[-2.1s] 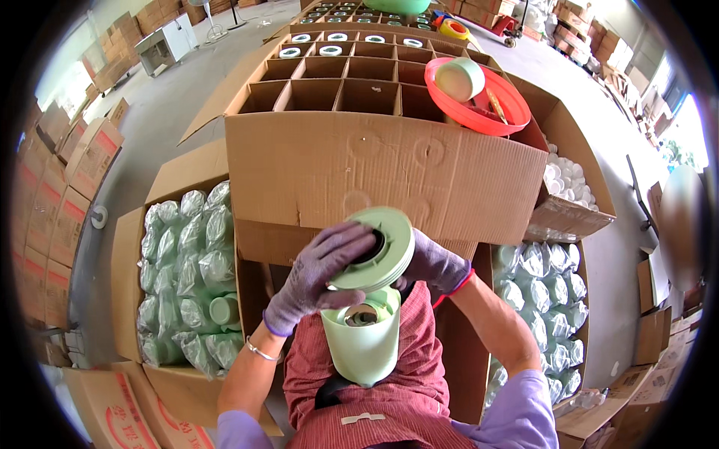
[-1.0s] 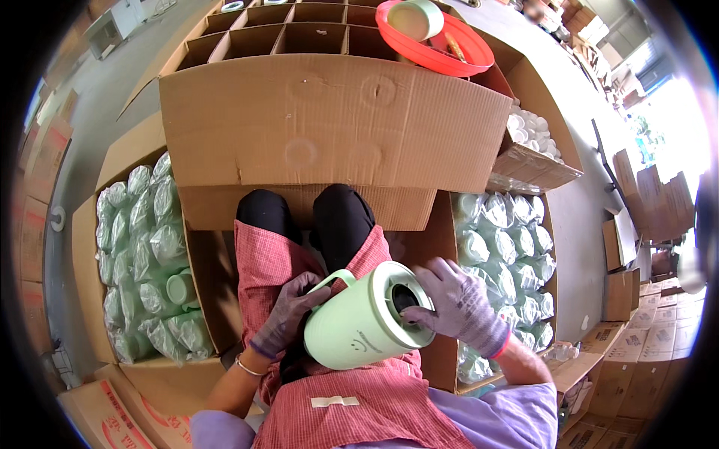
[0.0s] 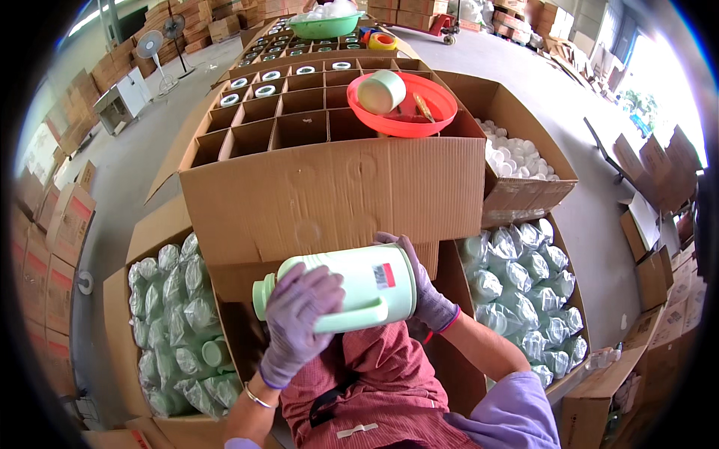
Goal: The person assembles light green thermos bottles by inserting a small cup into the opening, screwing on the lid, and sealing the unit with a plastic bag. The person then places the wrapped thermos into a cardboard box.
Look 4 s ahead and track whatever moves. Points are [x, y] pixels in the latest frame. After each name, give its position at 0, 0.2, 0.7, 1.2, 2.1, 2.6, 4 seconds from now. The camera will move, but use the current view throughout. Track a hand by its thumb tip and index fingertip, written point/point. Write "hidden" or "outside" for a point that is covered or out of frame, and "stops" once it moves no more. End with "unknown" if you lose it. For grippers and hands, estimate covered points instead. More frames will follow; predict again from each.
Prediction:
light green thermos bottle: [343, 290] [349, 288] [334, 275] [291, 294] [281, 296] [290, 298] [269, 282]
green thermos base cap with black center: [409, 283] [399, 274] [388, 264] [326, 274] [315, 277] [339, 280] hidden
red pronged wrench: [404, 117] [404, 117] [404, 117] [399, 117] [353, 290] [354, 250] [394, 116]
left hand: [320, 298]/[329, 289] [316, 295]/[322, 284] [302, 276]/[301, 269] [250, 283]/[258, 278] [263, 279]/[267, 273] [256, 298]/[259, 289] [257, 325]/[263, 314]
right hand: [398, 243]/[378, 230] [394, 251]/[368, 231] [381, 240]/[365, 214] [406, 120]/[407, 116] [345, 278]/[329, 276] [343, 259]/[347, 269] [506, 162]/[510, 151]

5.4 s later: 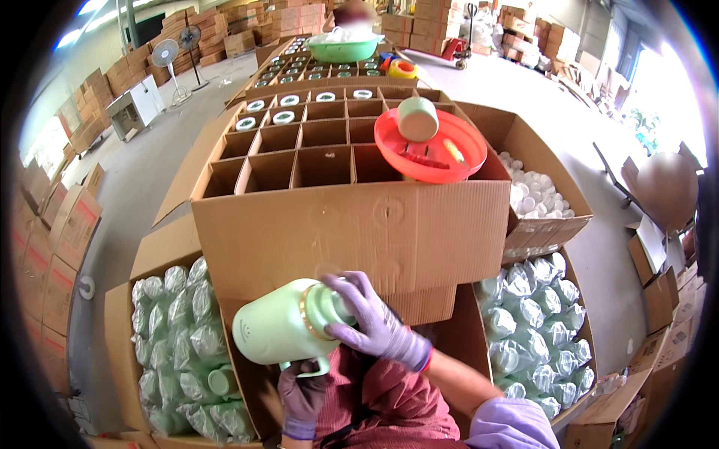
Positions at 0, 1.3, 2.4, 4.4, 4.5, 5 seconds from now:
light green thermos bottle: [286, 326] [297, 321] [362, 404] [363, 405] [360, 405] [197, 412]
light green cup lid: [417, 119] [380, 282] [363, 351] [353, 361] [354, 361] [160, 425]
clear plastic bag: hidden hidden [173, 376] [363, 382] [361, 382] [193, 413]
left hand: [295, 365]/[296, 357] [299, 360]/[298, 347] [170, 365]/[174, 361] [329, 411]/[323, 396] [325, 419]/[320, 402] [221, 439]/[216, 426]
right hand: [330, 326]/[335, 273] [386, 263]/[352, 263] [353, 321]/[340, 306] [420, 436]/[419, 432] [418, 436]/[418, 432] [284, 422]/[263, 418]

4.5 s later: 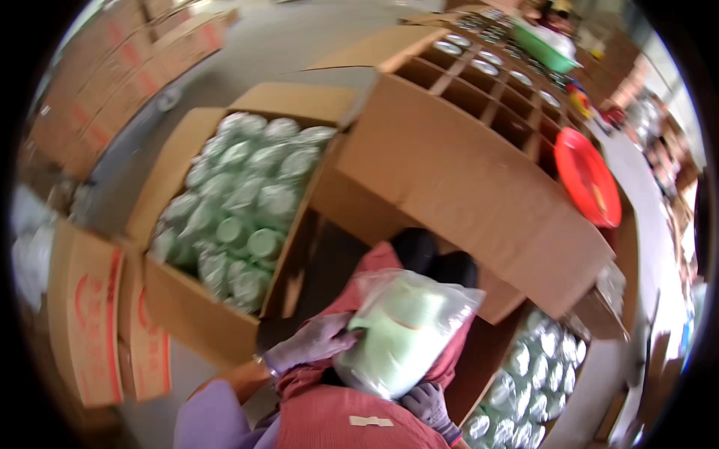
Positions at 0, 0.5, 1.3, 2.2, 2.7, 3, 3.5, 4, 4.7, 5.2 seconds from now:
light green thermos bottle: [395, 346] [229, 256] [198, 253] [190, 253] [190, 253] hidden hidden hidden hidden hidden
light green cup lid: [418, 303] [170, 248] [188, 244] [171, 242] hidden hidden hidden hidden hidden hidden
small knife with pale handle: [599, 196] hidden hidden hidden hidden hidden hidden hidden [563, 226] hidden
clear plastic bag: [409, 326] [221, 255] [192, 250] [190, 254] [190, 254] hidden hidden hidden hidden hidden
light green thermos bottle: [236, 246] [236, 246] [236, 246] [239, 245] [240, 244] [220, 229] [378, 237] [445, 256] [432, 221] [411, 232]
light green cup lid: [230, 231] [230, 231] [230, 231] [242, 203] [447, 247] [601, 179] [588, 160] [595, 166] stops
left hand: [356, 339]/[362, 321] [225, 296]/[229, 280] [177, 263]/[173, 254] [246, 224]/[237, 179] [248, 242]/[235, 244] [202, 213]/[193, 213] [303, 243]/[303, 172] [388, 276]/[386, 187] [418, 266]/[438, 214] [430, 289]/[456, 247]
right hand: [400, 405]/[404, 402] [317, 318]/[302, 302] [367, 310]/[361, 297] [318, 287]/[317, 248] [433, 282]/[439, 272] [580, 205]/[587, 199] [579, 165]/[580, 163] [591, 182]/[587, 177] [538, 241]/[549, 219] [472, 290]/[474, 276]

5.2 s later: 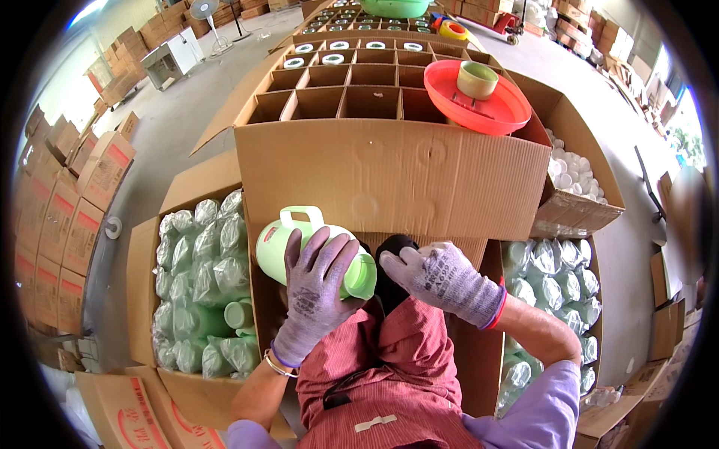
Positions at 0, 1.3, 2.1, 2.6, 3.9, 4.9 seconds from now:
small knife with pale handle: hidden [365, 365] [347, 354] hidden [354, 356] [484, 107]
light green thermos bottle: [306, 256] [300, 267] [300, 267] [301, 268] [284, 249] [336, 215]
left hand: [363, 290]/[356, 245] [330, 299]/[314, 284] [330, 296]/[289, 272] [337, 303]/[308, 281] [306, 308]/[270, 290] [286, 285]/[290, 256]
right hand: [401, 272]/[395, 258] [335, 332]/[328, 341] [325, 312]/[314, 330] [333, 328]/[339, 324] [296, 340]/[309, 340] [408, 206]/[412, 162]

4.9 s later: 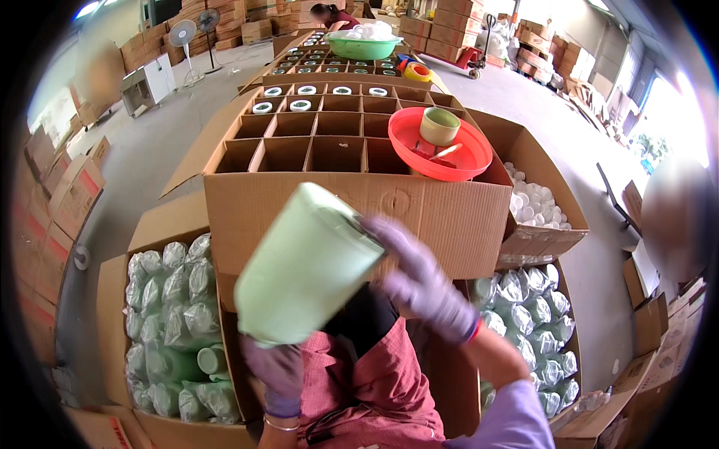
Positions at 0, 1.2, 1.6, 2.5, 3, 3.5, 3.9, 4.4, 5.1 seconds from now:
light green thermos bottle: [306, 269] [347, 377] [341, 354] [341, 354] [341, 354] [341, 354] [341, 354] [288, 400] [276, 353]
green thermos base cap with black center: [343, 213] [339, 337] [303, 270] [341, 167] [356, 128] stops
silver glass thermos liner: [300, 106] [300, 106] [300, 106] [308, 109] [259, 116] [296, 271] [319, 323] [321, 330] [325, 339]
left hand: [261, 337]/[262, 307] [322, 366]/[315, 315] [293, 305]/[307, 276] [337, 321]/[356, 307] [237, 231]/[256, 209] [256, 269]/[279, 250] [313, 333]/[316, 287] [264, 403]/[264, 375] [279, 359]/[289, 342]
right hand: [375, 264]/[378, 220] [374, 350]/[369, 319] [320, 296]/[313, 263] [302, 114]/[301, 107] [302, 109]/[290, 74] [335, 297]/[330, 255] [387, 335]/[380, 316] [345, 421]/[328, 379] [311, 369]/[310, 306]

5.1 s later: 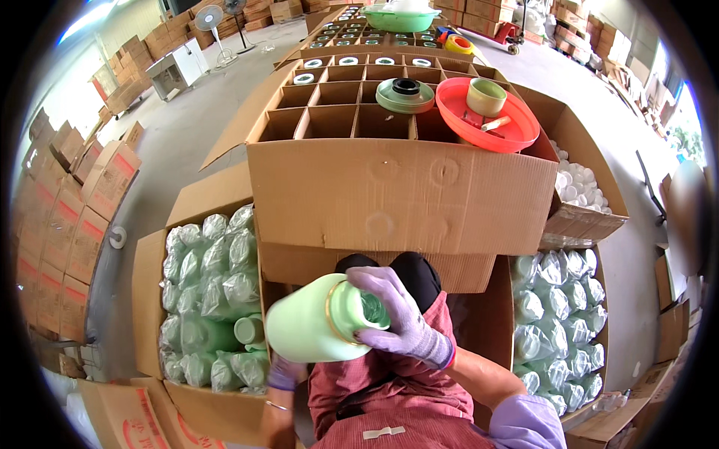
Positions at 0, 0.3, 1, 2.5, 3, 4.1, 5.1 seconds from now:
light green thermos bottle: [320, 321] [376, 327] [375, 333] [411, 365] [408, 384] [413, 301] [415, 283]
green thermos base cap with black center: [404, 94] [404, 94] [336, 170] [429, 331] [432, 379] [466, 292] [457, 278]
left hand: [321, 329]/[331, 311] [373, 324]/[364, 303] [300, 198]/[346, 175] [371, 334]/[368, 315] [409, 343]/[415, 342] [395, 284]/[402, 270] [397, 279]/[410, 269]
right hand: [355, 338]/[359, 273] [428, 306]/[424, 294] [362, 187]/[337, 173] [430, 348]/[405, 306] [416, 386]/[386, 355] [448, 272]/[446, 245] [464, 250]/[444, 231]

